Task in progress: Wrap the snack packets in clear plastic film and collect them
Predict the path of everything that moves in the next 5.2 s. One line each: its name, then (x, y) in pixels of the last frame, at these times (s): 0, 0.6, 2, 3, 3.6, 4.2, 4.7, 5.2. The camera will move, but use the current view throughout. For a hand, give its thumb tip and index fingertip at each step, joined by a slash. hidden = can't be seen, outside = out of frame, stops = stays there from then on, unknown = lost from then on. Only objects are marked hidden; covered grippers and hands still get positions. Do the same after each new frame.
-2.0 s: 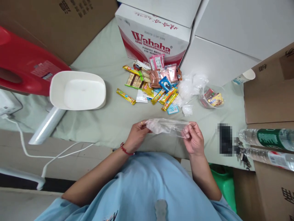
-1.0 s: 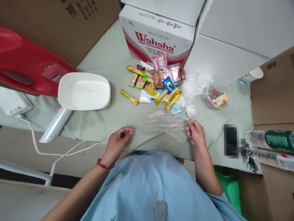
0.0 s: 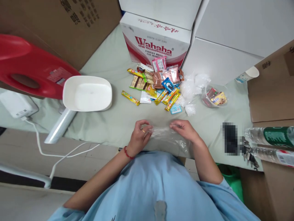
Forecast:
clear plastic film sheet: (167, 138) (166, 135) (153, 121) (151, 122) (157, 120) (149, 127) (148, 124) (151, 128)
left hand: (150, 131)/(151, 129) (139, 136)/(143, 131) (135, 112)/(137, 118) (127, 109)/(122, 103) (159, 125)/(156, 116) (118, 140)/(118, 132) (140, 130)/(144, 121) (142, 134)/(144, 122)
right hand: (171, 125)/(171, 125) (181, 114)/(182, 120) (183, 103)/(185, 101) (172, 149)/(166, 145) (157, 150)/(152, 147) (160, 147)/(155, 140) (171, 139)/(168, 137) (158, 79)/(161, 81)

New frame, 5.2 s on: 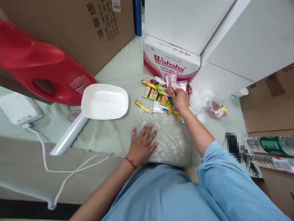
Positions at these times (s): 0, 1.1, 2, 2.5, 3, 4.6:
clear plastic film sheet: (164, 136) (159, 142) (161, 132) (156, 136) (167, 139) (215, 106)
brown snack packet: (171, 91) (162, 136) (162, 136) (158, 134) (166, 136) (215, 106)
left hand: (156, 142)/(158, 131) (134, 153)/(142, 151) (146, 125)/(136, 110) (142, 125)/(142, 124) (163, 144)/(168, 136) (146, 143)/(149, 141)
right hand: (172, 92)/(173, 93) (178, 163)/(173, 160) (162, 117)/(163, 108) (158, 144)/(151, 140) (174, 140)/(169, 136) (220, 97)/(218, 103)

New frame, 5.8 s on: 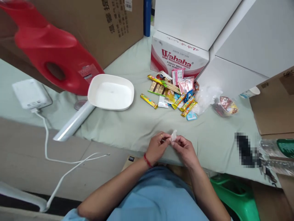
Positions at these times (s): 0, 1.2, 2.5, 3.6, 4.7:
clear plastic film sheet: (174, 136) (179, 141) (169, 135) (168, 139) (163, 137)
left hand: (172, 138)/(172, 140) (173, 135)/(173, 140) (159, 124)/(157, 129) unknown
right hand: (171, 143)/(172, 143) (192, 135)/(192, 137) (188, 134)/(184, 137) (193, 131)/(194, 132) (176, 145)/(174, 128)

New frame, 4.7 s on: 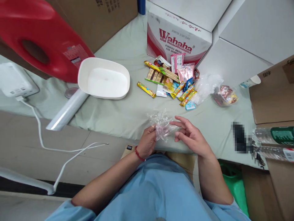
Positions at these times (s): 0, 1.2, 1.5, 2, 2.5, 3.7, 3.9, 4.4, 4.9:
clear plastic film sheet: (162, 125) (162, 122) (159, 122) (165, 125) (174, 122) (166, 122) (167, 125) (167, 122) (164, 124)
left hand: (166, 129)/(166, 128) (154, 113)/(156, 123) (152, 115)/(154, 123) (148, 110)/(153, 116) (162, 119)/(169, 120) (164, 118)/(165, 121) (161, 116)/(162, 120) (158, 115)/(154, 117) unknown
right hand: (174, 132)/(173, 117) (176, 129)/(173, 127) (168, 132)/(171, 132) (186, 144)/(187, 144) (163, 133)/(164, 133) (168, 126)/(167, 127) (174, 124)/(173, 126) (183, 120)/(183, 123) (187, 118)/(188, 120)

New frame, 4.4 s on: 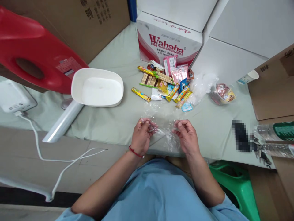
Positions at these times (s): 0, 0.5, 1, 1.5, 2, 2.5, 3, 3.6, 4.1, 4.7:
clear plastic film sheet: (163, 126) (162, 128) (165, 126) (166, 118) (162, 114) (164, 114) (168, 125) (170, 129) (165, 130) (165, 130)
dark red and black snack packet: (190, 74) (190, 74) (190, 74) (190, 74) (197, 68) (166, 140) (192, 165) (186, 128) (167, 131) (165, 132)
right hand: (178, 124)/(179, 126) (183, 120)/(185, 123) (189, 119)/(191, 121) (204, 94)/(204, 96) (202, 64)/(200, 68) (166, 134)/(163, 138) (195, 153)/(188, 157) (192, 128)/(190, 129) (171, 131)/(171, 134) (168, 137)/(162, 126)

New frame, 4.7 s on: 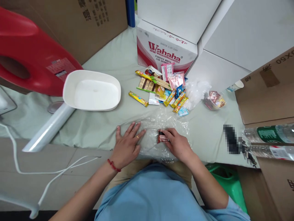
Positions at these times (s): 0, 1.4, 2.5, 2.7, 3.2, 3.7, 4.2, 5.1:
clear plastic film sheet: (164, 133) (164, 133) (164, 136) (162, 129) (160, 129) (160, 128) (161, 127) (161, 134)
dark red and black snack packet: (163, 136) (160, 140) (160, 140) (160, 140) (156, 139) hidden hidden hidden
blue snack packet: (179, 91) (164, 133) (165, 136) (165, 136) (160, 133) (164, 134) (164, 135) (162, 133)
left hand: (136, 144)/(146, 131) (138, 143)/(145, 127) (139, 140)/(141, 142) (142, 129)/(139, 135) (133, 129)/(131, 125) (159, 139)/(165, 133) (158, 141)/(165, 135) (139, 127)/(136, 126)
right hand: (166, 142)/(160, 131) (168, 142)/(166, 129) (184, 147)/(181, 147) (181, 130)/(179, 132) (164, 137)/(159, 133) (173, 120)/(169, 117) (161, 116)/(161, 116) (163, 144)/(154, 137)

